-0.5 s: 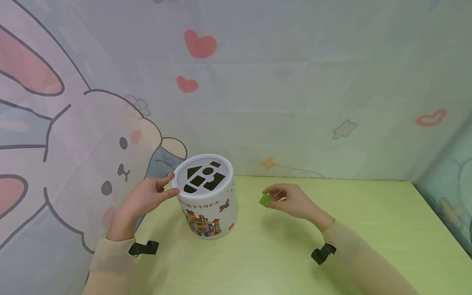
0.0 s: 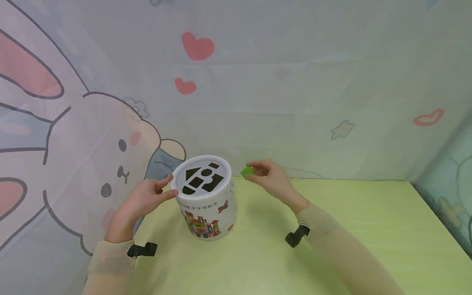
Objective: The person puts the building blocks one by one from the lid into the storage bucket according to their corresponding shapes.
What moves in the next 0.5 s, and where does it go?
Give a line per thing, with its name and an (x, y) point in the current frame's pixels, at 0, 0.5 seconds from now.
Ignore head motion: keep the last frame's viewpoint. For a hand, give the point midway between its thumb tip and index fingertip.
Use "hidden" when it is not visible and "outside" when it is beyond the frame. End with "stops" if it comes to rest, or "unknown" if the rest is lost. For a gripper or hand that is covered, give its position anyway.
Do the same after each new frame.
small green building block: (247, 172) (228, 161)
right hand: (244, 170) (227, 159)

